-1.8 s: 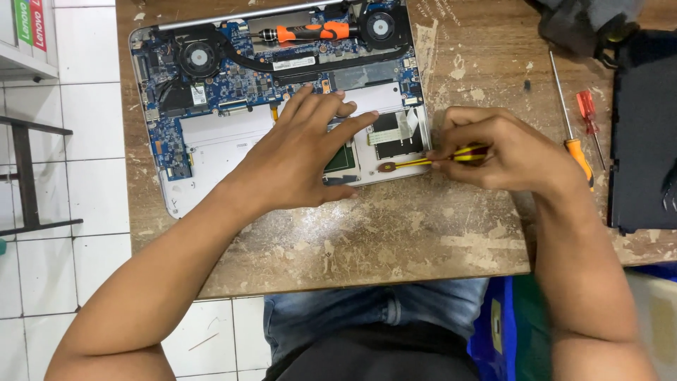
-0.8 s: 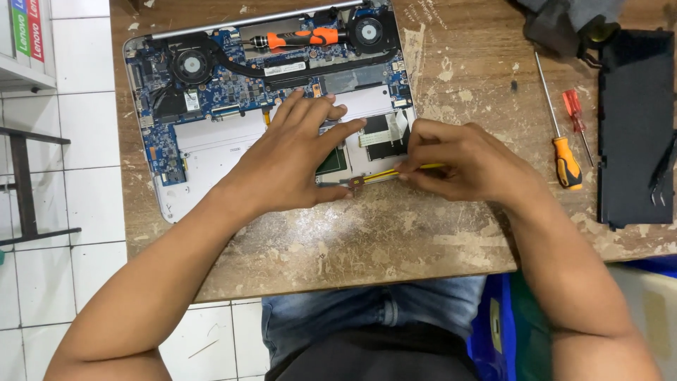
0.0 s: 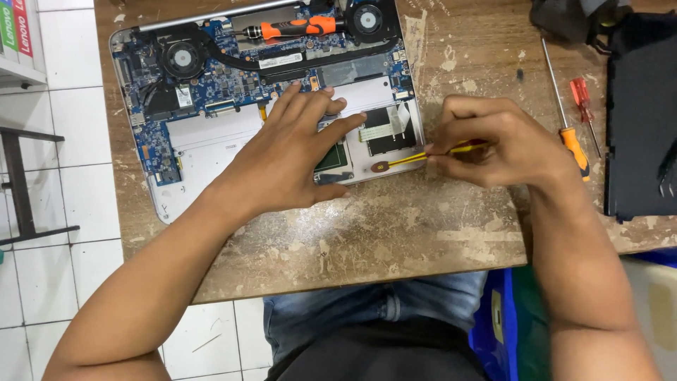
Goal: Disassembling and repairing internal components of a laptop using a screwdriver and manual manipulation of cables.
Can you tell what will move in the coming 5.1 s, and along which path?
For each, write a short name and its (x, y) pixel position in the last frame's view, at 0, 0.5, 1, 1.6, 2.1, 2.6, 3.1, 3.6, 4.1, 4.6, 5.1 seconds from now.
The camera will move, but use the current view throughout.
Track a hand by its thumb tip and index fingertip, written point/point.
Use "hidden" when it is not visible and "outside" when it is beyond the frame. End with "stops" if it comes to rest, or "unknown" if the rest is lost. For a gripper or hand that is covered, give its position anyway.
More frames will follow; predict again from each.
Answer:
yellow and red toothbrush: (431, 155) (439, 148) (425, 160) (409, 163) (409, 159) (408, 161) (414, 126) (395, 109) (386, 107) (322, 129) (382, 91)
opened silver laptop: (267, 105) (267, 105) (267, 105) (268, 103) (276, 103) (280, 101) (296, 113) stops
orange touchpad ribbon cable: (262, 112) (262, 112) (262, 112) (263, 121) (264, 128) (259, 120) (259, 120) (265, 134) (259, 123) (252, 121) (258, 110)
left hand: (349, 197)/(362, 117) (349, 175)/(361, 118) (335, 181)/(360, 118) (334, 191)/(354, 111) (280, 144)/(267, 135) (262, 160)/(242, 142) (283, 175)/(253, 149) (262, 146)/(280, 130) (256, 134)/(264, 130) (250, 119)/(261, 111) (254, 109)/(273, 103)
right hand: (429, 165)/(432, 160) (442, 156)/(447, 157) (420, 168)/(427, 168) (405, 171)/(406, 165) (407, 168)/(409, 160) (399, 172)/(409, 166) (408, 124)/(418, 127) (385, 113)/(403, 110) (373, 114)/(397, 113) (307, 134)/(329, 126) (375, 85)/(399, 89)

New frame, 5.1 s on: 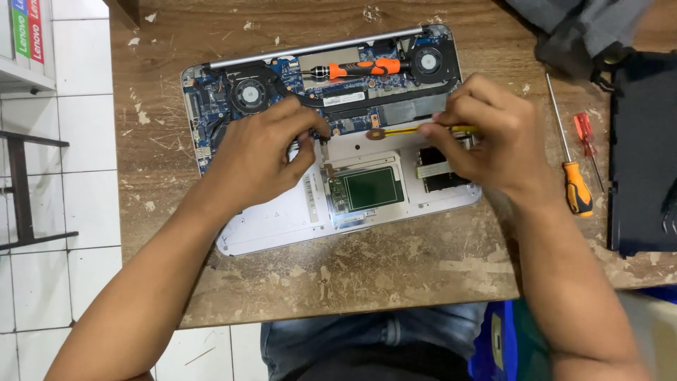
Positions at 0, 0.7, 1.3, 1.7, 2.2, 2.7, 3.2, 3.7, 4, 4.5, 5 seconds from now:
yellow and red toothbrush: (425, 129) (403, 148) (381, 157) (402, 162) (374, 174) (444, 149) (361, 175) (371, 214) (373, 222) (403, 213) (398, 209)
orange touchpad ribbon cable: (324, 150) (330, 138) (322, 149) (317, 157) (319, 155) (325, 153) (319, 153) (314, 149) (322, 159) stops
left hand: (305, 142)/(323, 137) (312, 135)/(338, 126) (305, 144)/(331, 133) (300, 149)/(325, 138) (301, 150)/(329, 138) (317, 151)/(333, 138) (312, 153)/(326, 142) (310, 160)/(322, 148) (328, 193)/(328, 139) (339, 228)/(343, 131) (337, 232)/(341, 133)
right hand: (419, 124)/(441, 129) (395, 145)/(418, 146) (372, 156)/(393, 154) (391, 160)/(416, 161) (366, 171)/(384, 166) (432, 155)/(453, 147) (353, 175)/(375, 177) (363, 217)/(387, 210) (367, 224)/(386, 216) (397, 216)/(420, 207) (392, 209)/(412, 200)

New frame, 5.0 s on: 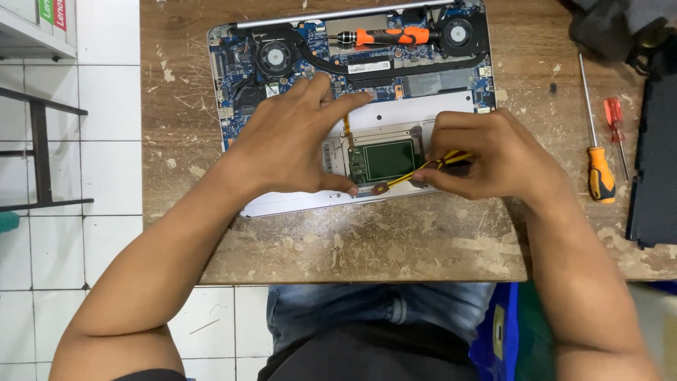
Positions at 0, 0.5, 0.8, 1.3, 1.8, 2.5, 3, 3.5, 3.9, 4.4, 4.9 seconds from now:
yellow and red toothbrush: (423, 171) (438, 170) (425, 158) (466, 119) (503, 143) (500, 120) (542, 113) stops
orange and black precision screwdriver: (387, 37) (387, 37) (387, 37) (387, 37) (387, 37) (387, 37) (387, 37) (390, 37) (441, 93) (420, 105) (409, 103)
left hand: (357, 196)/(369, 95) (353, 184)/(368, 97) (358, 149)/(368, 96) (389, 149)/(394, 116) (404, 145)/(401, 129) (402, 144)/(399, 122) (382, 154)/(386, 119) (374, 154)/(375, 122) (370, 129)/(356, 120) (359, 130)/(360, 123) (369, 132)/(377, 120)
right hand: (416, 174)/(436, 166) (426, 175)/(455, 169) (424, 165)/(453, 152) (489, 112)/(501, 116) (543, 118)/(557, 123) (522, 98)/(538, 91) (430, 65)/(431, 17) (410, 37)/(406, 24) (454, 89)/(467, 68) (428, 100)/(456, 54) (412, 96)/(432, 57)

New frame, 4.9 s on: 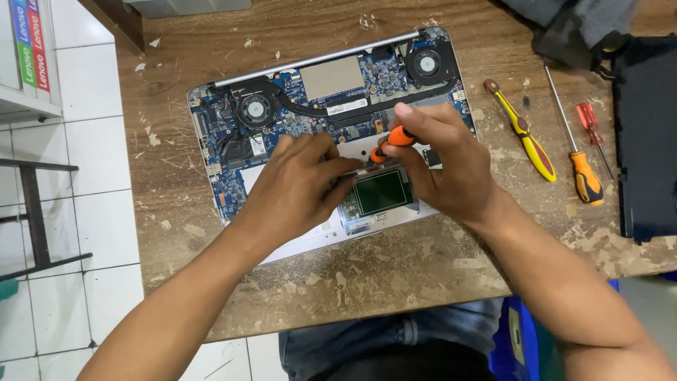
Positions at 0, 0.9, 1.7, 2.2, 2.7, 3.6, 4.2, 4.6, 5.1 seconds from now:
orange and black precision screwdriver: (391, 143) (386, 150) (351, 154) (350, 161) (342, 165) (336, 166) (331, 165) (338, 165) (335, 170)
left hand: (356, 180)/(362, 167) (335, 176)/(343, 168) (314, 171)/(315, 166) (306, 175)/(311, 169) (304, 177)/(309, 170) (308, 181)/(310, 170) (307, 182)/(317, 180) (313, 180)/(322, 181) (315, 181)/(320, 180)
right hand: (392, 143)/(405, 113) (368, 167)/(385, 123) (329, 173)/(339, 136) (324, 175)/(334, 132) (323, 181)/(324, 151) (314, 181)/(309, 147) (314, 184)/(302, 152) (328, 182)/(324, 149) (319, 190)/(305, 161)

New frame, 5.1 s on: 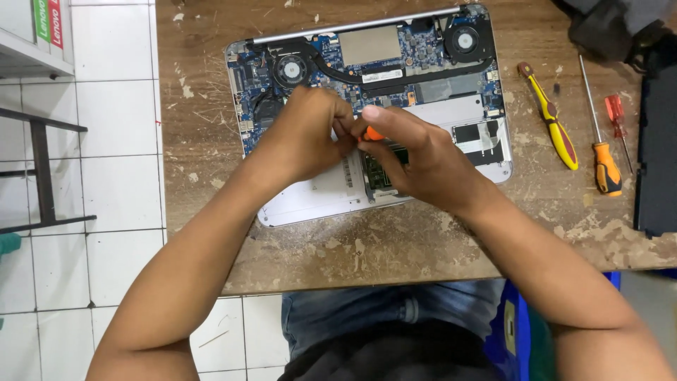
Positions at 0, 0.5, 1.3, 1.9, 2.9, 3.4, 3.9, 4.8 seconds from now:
orange and black precision screwdriver: (372, 132) (422, 112) (486, 85) (493, 85) (499, 94) (506, 104) (490, 126) (491, 131)
opened silver laptop: (369, 112) (369, 112) (369, 112) (378, 103) (391, 104) (375, 79) (386, 76) (406, 74)
left hand: (352, 142)/(357, 141) (356, 144)/(355, 144) (380, 148)/(385, 137) (449, 185)/(456, 131) (456, 196)/(459, 136) (425, 171)/(435, 126) (426, 170)/(446, 150) (418, 174)/(446, 153)
right hand: (362, 146)/(363, 106) (396, 130)/(449, 85) (453, 107)/(517, 41) (466, 112)/(512, 48) (475, 119)/(515, 65) (478, 128)/(531, 73) (462, 146)/(506, 99) (464, 154)/(510, 107)

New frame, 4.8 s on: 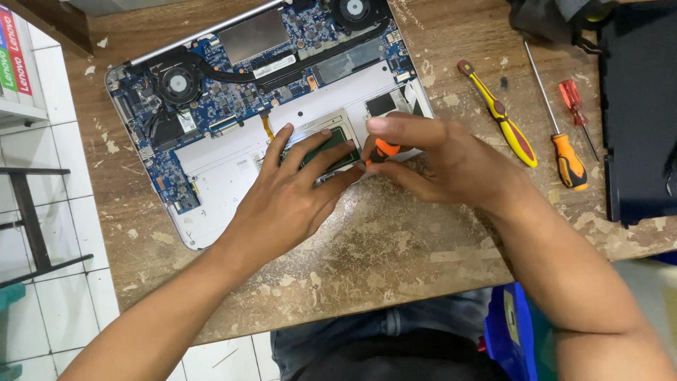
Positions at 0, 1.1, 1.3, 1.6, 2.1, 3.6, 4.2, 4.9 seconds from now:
orange and black precision screwdriver: (382, 149) (374, 162) (370, 173) (359, 165) (356, 164) (340, 177) (341, 179) (322, 183)
opened silver laptop: (273, 104) (271, 109) (271, 109) (267, 112) (267, 112) (262, 112) stops
left hand: (339, 196)/(361, 170) (330, 200)/(326, 178) (322, 190)/(318, 185) (321, 191)/(319, 189) (319, 190)/(322, 188) (319, 190)/(317, 185) (293, 194)/(295, 192) (290, 194)/(293, 192)
right hand: (373, 173)/(378, 128) (365, 180)/(369, 145) (354, 188)/(376, 146) (344, 183)/(361, 134) (343, 182)/(358, 129) (337, 190)/(327, 163) (331, 189)/(334, 160) (314, 198)/(333, 157)

